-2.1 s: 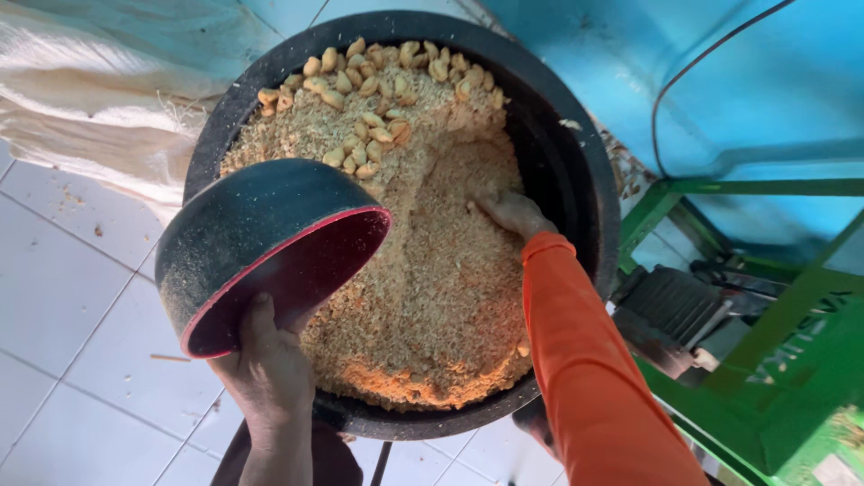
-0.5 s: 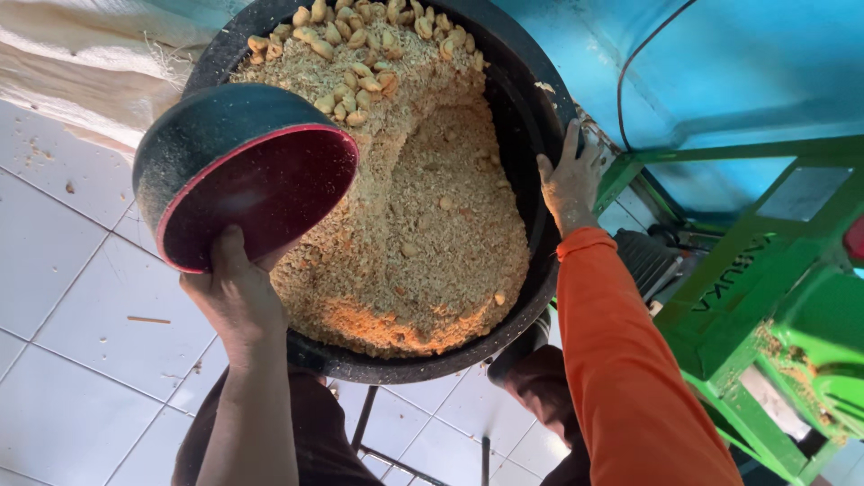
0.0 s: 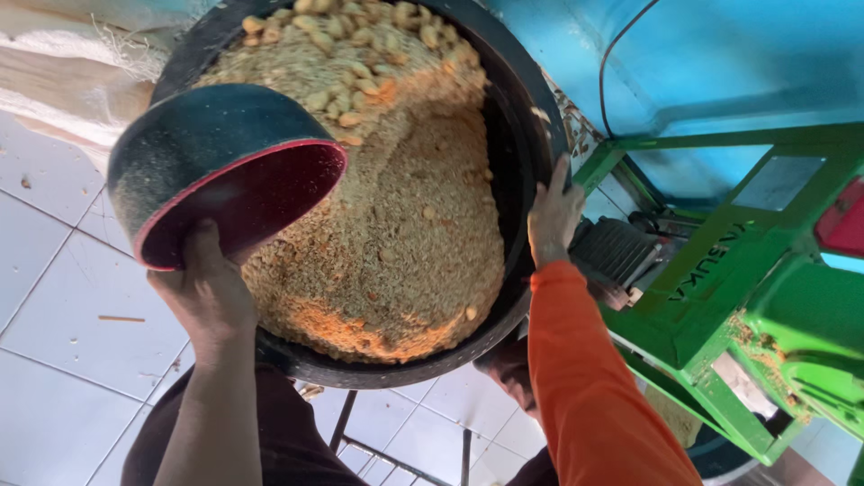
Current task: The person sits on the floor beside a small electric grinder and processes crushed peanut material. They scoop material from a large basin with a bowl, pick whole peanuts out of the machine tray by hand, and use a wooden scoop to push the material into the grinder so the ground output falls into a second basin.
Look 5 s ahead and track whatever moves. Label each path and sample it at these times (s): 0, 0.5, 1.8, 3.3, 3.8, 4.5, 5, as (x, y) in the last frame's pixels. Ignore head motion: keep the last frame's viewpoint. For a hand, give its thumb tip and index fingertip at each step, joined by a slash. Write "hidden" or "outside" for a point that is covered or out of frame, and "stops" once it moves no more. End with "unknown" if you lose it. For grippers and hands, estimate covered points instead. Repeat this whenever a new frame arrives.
right hand: (540, 179)/(570, 148) (454, 213)/(456, 206) (459, 206)/(454, 207) (413, 308)/(406, 269) (474, 248)/(468, 244) (460, 205)/(456, 207) (457, 247)/(457, 217)

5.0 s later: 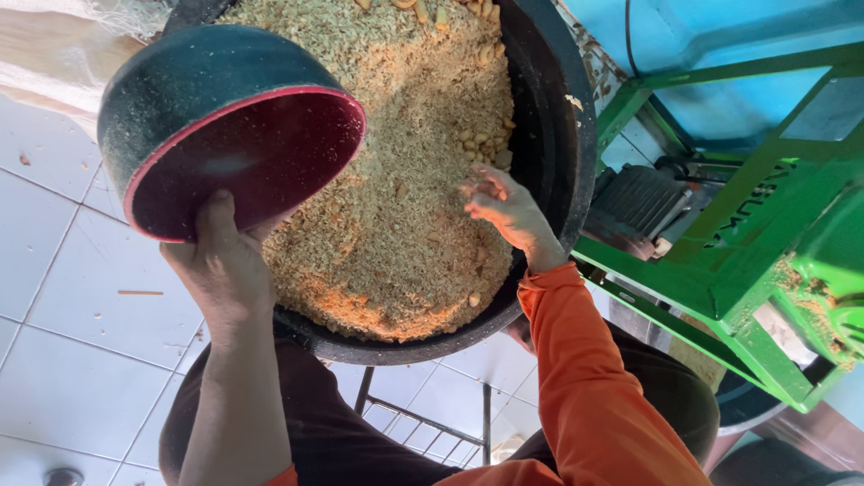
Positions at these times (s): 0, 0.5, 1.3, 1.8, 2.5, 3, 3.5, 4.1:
dark bowl with red interior: (229, 132) (220, 134) (214, 128) (234, 119) (224, 134) (235, 146) (277, 145) (276, 113)
left hand: (224, 198)/(208, 163) (225, 202)/(194, 163) (229, 198)/(184, 154) (248, 187)/(203, 142) (229, 202)/(194, 158) (227, 203)/(206, 167) (256, 200)/(243, 171) (254, 174)/(249, 142)
right hand: (474, 205)/(472, 174) (586, 117)/(583, 113) (502, 196)/(499, 192) (482, 261)/(484, 260) (605, 131)/(619, 116) (453, 136)/(453, 131) (447, 136)/(450, 136) (520, 173)/(519, 140)

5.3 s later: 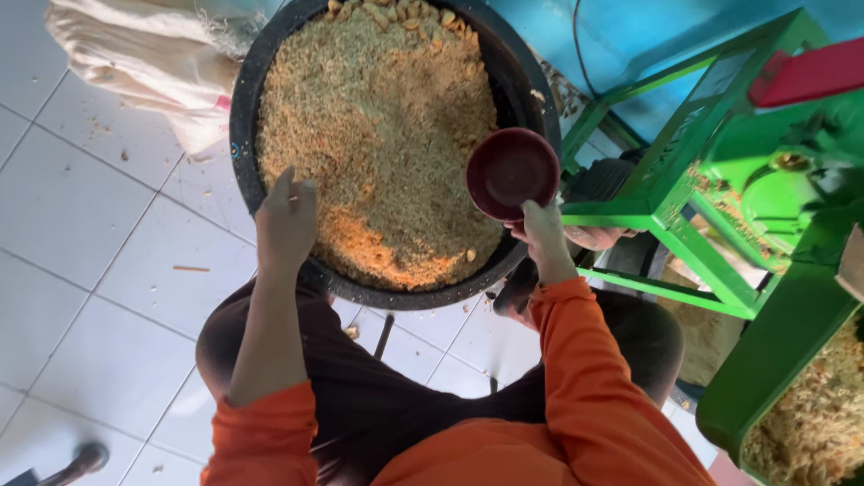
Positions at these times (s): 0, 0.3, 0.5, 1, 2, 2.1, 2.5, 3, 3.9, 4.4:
dark bowl with red interior: (513, 174) (465, 184) (431, 197) (406, 222) (420, 237) stops
long wooden spatula: (852, 263) (852, 263) (852, 263) (852, 263) (852, 263) (852, 263) outside outside outside outside
left hand: (312, 176)/(291, 158) (345, 207)/(320, 190) (392, 221)/(371, 196) (385, 233)/(368, 198) (643, 318)/(664, 289) (716, 335)/(732, 293) (707, 287)/(726, 232) (733, 326)/(781, 279) (401, 331)/(397, 326) (418, 311)/(414, 317)
right hand: (525, 203)/(525, 189) (476, 210)/(464, 217) (455, 220)/(450, 207) (411, 234)/(410, 247) outside outside outside outside outside outside

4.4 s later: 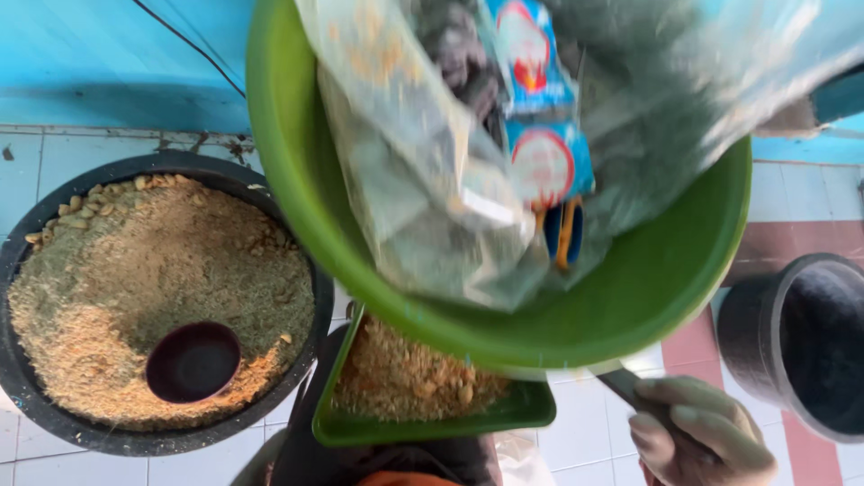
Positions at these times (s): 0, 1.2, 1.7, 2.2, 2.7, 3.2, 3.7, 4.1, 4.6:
long wooden spatula: (635, 392) (500, 306) (497, 323) (484, 304) (536, 348) (519, 318) (498, 321) (480, 316) (502, 339)
left hand: (295, 397)/(299, 402) (408, 279)/(407, 264) (407, 300)/(401, 278) (409, 300)/(403, 278) (423, 258)/(391, 253) (415, 249)/(380, 277) (398, 268)/(374, 267) (391, 287)/(384, 263) (392, 296)/(386, 268)
right hand: (631, 408)/(693, 397) (534, 333)/(577, 335) (546, 339)/(583, 353) (518, 331)/(555, 343) (570, 362)/(613, 381) (539, 333)/(578, 345) (542, 361)/(574, 364) (504, 339)/(539, 346) (553, 361)/(588, 376)

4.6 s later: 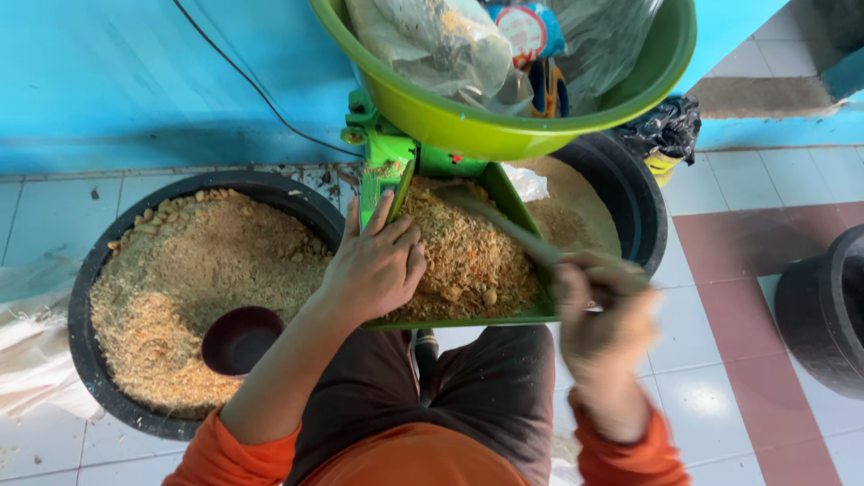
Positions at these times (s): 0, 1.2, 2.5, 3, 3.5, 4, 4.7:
long wooden spatula: (516, 234) (494, 218) (481, 233) (484, 224) (532, 249) (497, 223) (553, 244)
left hand: (418, 249)/(411, 231) (416, 256)/(409, 240) (419, 261)/(411, 246) (416, 257)/(411, 240) (423, 257)/(418, 227) (428, 266)/(421, 239) (440, 283)/(437, 260)
right hand: (568, 256)/(603, 261) (526, 242)/(556, 241) (506, 274)/(534, 268) (497, 265)/(521, 263) (579, 283)/(611, 288) (514, 270)/(534, 267) (599, 257)/(627, 256)

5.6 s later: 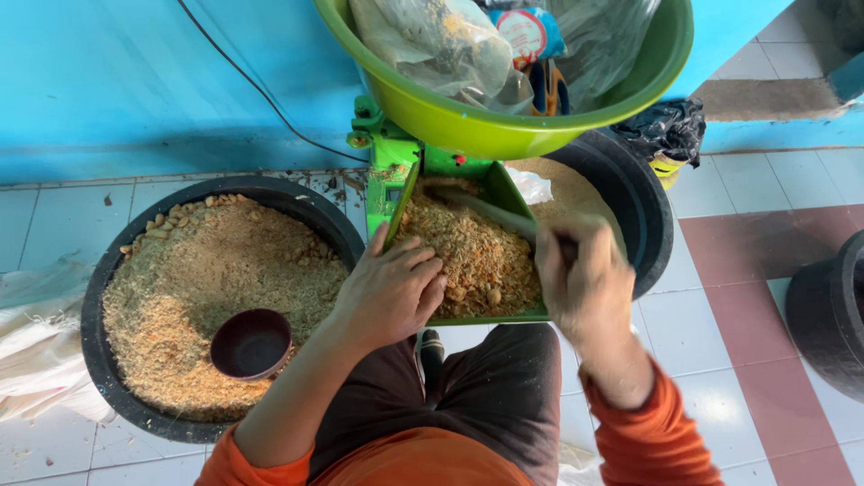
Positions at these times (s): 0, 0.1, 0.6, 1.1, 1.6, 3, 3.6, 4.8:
long wooden spatula: (501, 217) (500, 229) (510, 248) (480, 243) (497, 233) (482, 236) (499, 235) (566, 241)
left hand: (439, 280)/(435, 264) (440, 280)/(436, 261) (436, 278)/(429, 261) (439, 276)/(434, 254) (436, 278)/(432, 258) (438, 276)/(433, 255) (434, 273)/(429, 254) (459, 237)/(457, 217)
right hand: (545, 232)/(571, 228) (535, 253)/(555, 249) (564, 261)/(596, 255) (501, 275)/(525, 269) (523, 276)/(543, 272) (514, 273)/(532, 267) (528, 275)/(544, 271) (622, 259)/(650, 251)

